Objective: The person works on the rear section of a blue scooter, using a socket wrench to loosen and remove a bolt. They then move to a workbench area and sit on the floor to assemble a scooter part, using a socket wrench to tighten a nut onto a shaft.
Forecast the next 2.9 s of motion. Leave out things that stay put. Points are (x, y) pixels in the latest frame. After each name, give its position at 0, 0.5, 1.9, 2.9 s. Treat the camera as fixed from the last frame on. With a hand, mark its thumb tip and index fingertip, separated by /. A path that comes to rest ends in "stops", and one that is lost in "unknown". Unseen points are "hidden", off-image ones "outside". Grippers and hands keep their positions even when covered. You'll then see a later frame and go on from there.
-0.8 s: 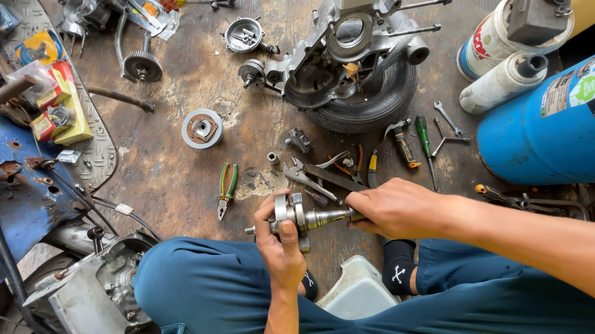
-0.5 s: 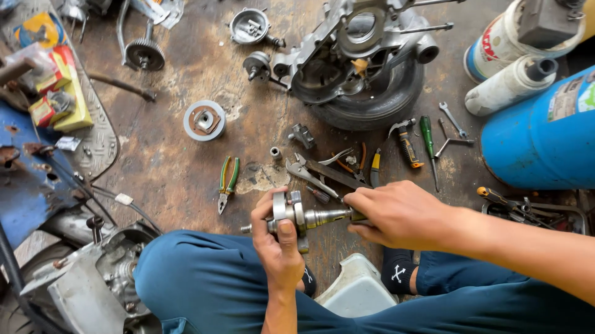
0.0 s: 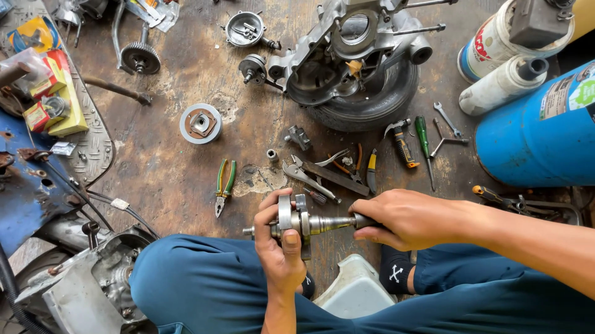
left hand: (292, 233)/(291, 209) (284, 223)/(284, 203) (288, 224)/(287, 204) (296, 220)/(288, 203)
right hand: (361, 239)/(366, 223) (358, 231)/(348, 203) (366, 227)/(351, 202) (368, 231)/(358, 207)

